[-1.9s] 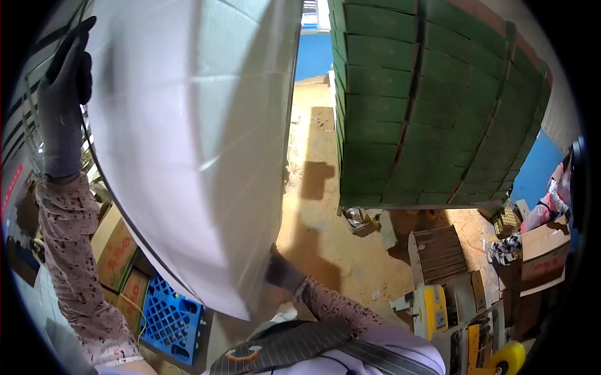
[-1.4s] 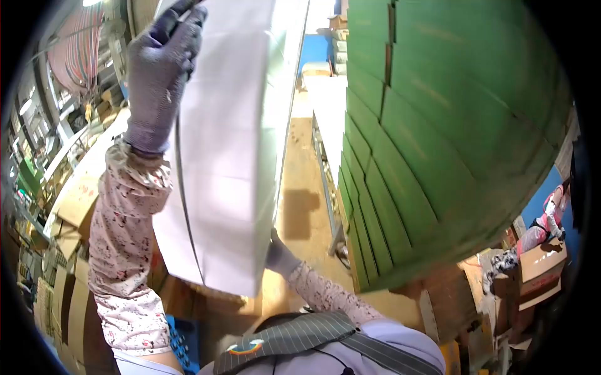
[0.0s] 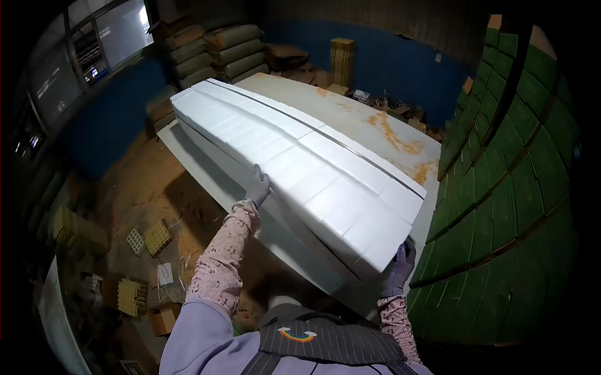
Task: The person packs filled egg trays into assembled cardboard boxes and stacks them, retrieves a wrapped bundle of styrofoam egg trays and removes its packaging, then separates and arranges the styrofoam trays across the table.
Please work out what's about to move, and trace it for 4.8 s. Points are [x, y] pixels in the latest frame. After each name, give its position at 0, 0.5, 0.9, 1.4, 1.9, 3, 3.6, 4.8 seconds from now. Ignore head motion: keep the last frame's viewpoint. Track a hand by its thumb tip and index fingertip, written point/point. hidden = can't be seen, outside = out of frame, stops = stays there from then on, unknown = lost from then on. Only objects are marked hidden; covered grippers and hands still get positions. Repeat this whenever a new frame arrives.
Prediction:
bundle of white styrofoam trays: [296, 173] [312, 160] [321, 166] [347, 180] [323, 165] [317, 159] [367, 140] [367, 140]
clear plastic wrapping straps: [315, 129] [335, 128] [345, 138] [377, 147] hidden [308, 137] [320, 178] hidden
left hand: [266, 177]/[256, 167] [288, 166]/[285, 152] [401, 240]/[395, 212] [396, 250]/[395, 220] [395, 244]/[391, 221] [333, 272]/[327, 246] [361, 292]/[363, 265] [198, 98]/[176, 79]
right hand: [402, 246]/[404, 239] [387, 252]/[401, 247] [400, 204]/[406, 205] [420, 206]/[423, 210] [409, 211]/[403, 215] [313, 242]/[321, 236] [350, 254]/[355, 248] [227, 25]/[224, 10]

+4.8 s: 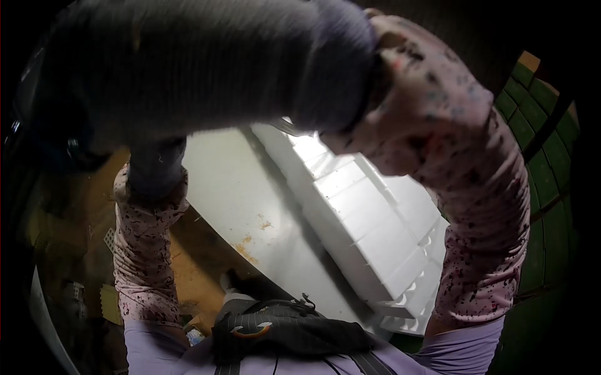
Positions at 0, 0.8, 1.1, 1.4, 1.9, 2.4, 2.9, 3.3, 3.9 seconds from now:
clear plastic wrapping straps: hidden [110, 110] [110, 73] [111, 131] [139, 122] [98, 190] [81, 205] [75, 230] [56, 303]
white styrofoam egg tray: hidden hidden hidden [172, 62] [172, 62] [155, 99] [165, 118] stops
left hand: [176, 100]/[140, 67] [19, 166]/[18, 164] [30, 190]/[30, 186] [84, 144]/[83, 138] [135, 149]/[144, 152] [105, 191]/[110, 191] [79, 207]/[83, 204] [74, 231]/[75, 238] [61, 297]/[62, 310]
right hand: outside [219, 83]/[221, 82] [194, 6]/[194, 2] [125, 133]/[128, 133] [139, 99]/[141, 105] [160, 114]/[157, 104] [108, 201]/[97, 189] [75, 223]/[77, 227] [66, 243]/[71, 246]

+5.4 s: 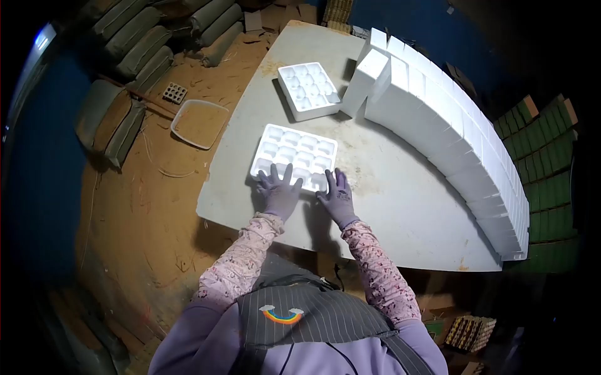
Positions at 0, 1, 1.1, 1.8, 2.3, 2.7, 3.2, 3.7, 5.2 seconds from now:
white styrofoam egg tray: [294, 157] [242, 184] [243, 183] [239, 170] stops
white styrofoam egg tray: [308, 90] [307, 185] [309, 179] stops
white styrofoam egg tray: [364, 82] [364, 82] [364, 82] [309, 81] [275, 105] [274, 106] [274, 106] [274, 106] [274, 119]
white styrofoam egg tray: hidden hidden hidden [381, 94] [327, 106] [327, 106] [327, 106] [327, 106] [324, 121]
white styrofoam egg tray: hidden hidden hidden hidden [396, 70] [388, 71] [278, 30] [283, 58] [276, 75]
white styrofoam egg tray: hidden hidden hidden hidden [417, 76] [415, 83] [373, 42] [329, 64] [334, 89]
left hand: [297, 184]/[286, 166] [270, 185]/[264, 160] [278, 173]/[271, 146] [286, 90]/[294, 79] [285, 103]/[287, 90] [395, 85]/[389, 86] [265, 53]/[270, 48] [263, 76]/[274, 69] [283, 83]/[281, 70]
right hand: [317, 198]/[325, 175] [285, 203]/[292, 188] [316, 172]/[321, 160] [378, 112]/[377, 105] [367, 92]/[379, 77] [416, 95]/[411, 86] [394, 63]/[393, 55] [303, 72]/[312, 71] [321, 97]/[331, 81]

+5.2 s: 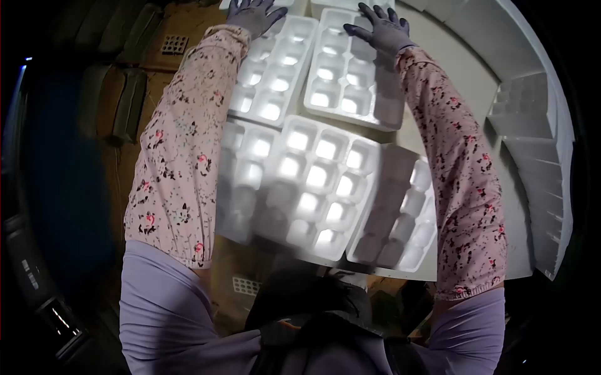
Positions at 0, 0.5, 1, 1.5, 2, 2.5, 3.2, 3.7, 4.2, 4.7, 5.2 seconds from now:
white styrofoam egg tray: [272, 70] [285, 66] [287, 61] stops
white styrofoam egg tray: [357, 70] [363, 94] [365, 89] stops
white styrofoam egg tray: [272, 6] [272, 6] outside outside stops
white styrofoam egg tray: [399, 211] [399, 211] [409, 211] [397, 222] [411, 223] stops
white styrofoam egg tray: hidden hidden hidden [513, 100] [513, 100] [501, 102] [440, 134] [450, 132] stops
white styrofoam egg tray: hidden hidden hidden hidden [532, 124] [528, 134] [442, 43] stops
white styrofoam egg tray: hidden hidden hidden hidden hidden [564, 177] [564, 177] [511, 225] [481, 248] stops
white styrofoam egg tray: hidden hidden hidden hidden hidden hidden hidden [555, 164] [557, 172] [529, 175] [523, 164]
white styrofoam egg tray: hidden hidden hidden hidden hidden hidden hidden hidden [552, 176] [537, 213] [546, 197]
white styrofoam egg tray: hidden hidden hidden hidden hidden hidden hidden hidden hidden [551, 237] [538, 245]
white styrofoam egg tray: hidden hidden hidden hidden hidden hidden hidden hidden hidden [552, 246] [524, 264]
left hand: [278, 11]/outside [276, 45]/[284, 24] [312, 12]/outside [326, 150]/[334, 115] [527, 141]/[524, 97] [512, 132]/[507, 117] [431, 199]/[441, 168] [430, 194]/[441, 164] [566, 170]/[555, 145] [513, 196]/[523, 186] [510, 224]/[509, 210]
right hand: [349, 28]/[364, 2] [368, 53]/[381, 34] [427, 168]/[452, 140] [412, 238]/[438, 225] [547, 132]/[560, 124] [545, 174]/[544, 167] [466, 85]/[477, 61] [516, 194]/[525, 179] [560, 185]/[565, 180] [522, 246]/[534, 227] [536, 237]/[546, 230]

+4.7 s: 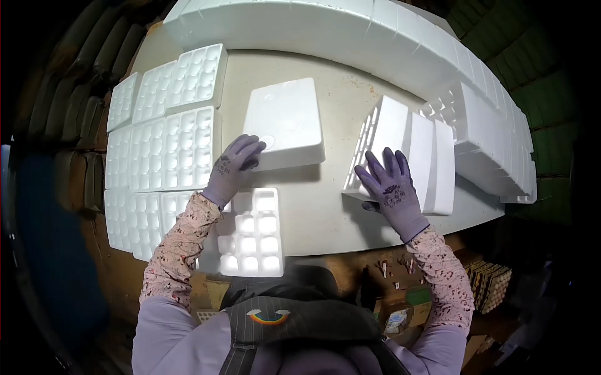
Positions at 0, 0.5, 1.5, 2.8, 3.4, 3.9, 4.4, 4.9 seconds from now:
white styrofoam egg tray: [284, 122] [238, 126] [250, 140] [249, 129] stops
white styrofoam egg tray: [377, 145] [355, 120] [248, 60] stops
white styrofoam egg tray: [421, 159] [370, 187] [396, 173] [338, 190] [320, 214] [321, 219] stops
white styrofoam egg tray: [443, 169] [380, 223] [380, 223] [422, 208] [381, 214] [377, 211] stops
white styrofoam egg tray: hidden hidden [443, 119] [443, 119] [443, 119] [435, 102] [394, 118] [324, 115]
white styrofoam egg tray: hidden hidden hidden hidden hidden [472, 126] [476, 151] [464, 141]
left hand: [258, 161]/[264, 141] [252, 192]/[255, 177] [260, 191]/[253, 174] [325, 228]/[314, 200] [316, 261]/[324, 239] [463, 129]/[453, 114] [395, 173]/[421, 145] [328, 160]/[338, 141]
right hand: [370, 200]/[362, 167] [360, 179]/[373, 160] [402, 180]/[429, 156] [441, 224]/[448, 200] [413, 224]/[427, 201] [472, 151]/[480, 133] [478, 182]/[480, 161] [475, 158]/[474, 131]

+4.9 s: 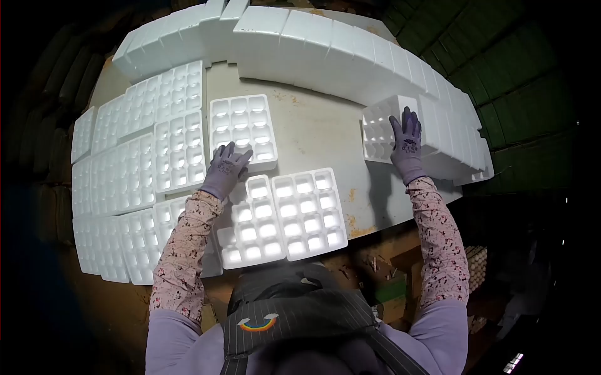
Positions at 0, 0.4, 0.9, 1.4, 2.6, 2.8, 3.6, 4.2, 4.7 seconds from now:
white styrofoam egg tray: [387, 129] [325, 116] [299, 121] [299, 121] [297, 119] [297, 127] stops
white styrofoam egg tray: hidden [403, 129] [409, 132] [414, 166] [355, 186] stops
white styrofoam egg tray: hidden hidden hidden [425, 174] [400, 190] stops
white styrofoam egg tray: hidden hidden hidden hidden [261, 36] [261, 36] [263, 10] [242, 73] [232, 72]
white styrofoam egg tray: hidden hidden hidden hidden [294, 42] [294, 42] [294, 42] [270, 41] [276, 1]
left hand: [244, 171]/[251, 152] [254, 185]/[249, 167] [293, 170]/[290, 147] [417, 171]/[403, 152] [322, 162]/[312, 143] [299, 87]/[284, 69] [248, 25]/[235, 23] [216, 105]/[216, 81] [214, 102]/[217, 91]
right hand: [400, 144]/[393, 117] [334, 137]/[349, 121] [414, 136]/[430, 120] [414, 209]/[418, 191] [414, 182]/[428, 162] [365, 99]/[366, 69] [317, 39]/[310, 28] [285, 35]/[253, 25] [279, 23]/[264, 8]

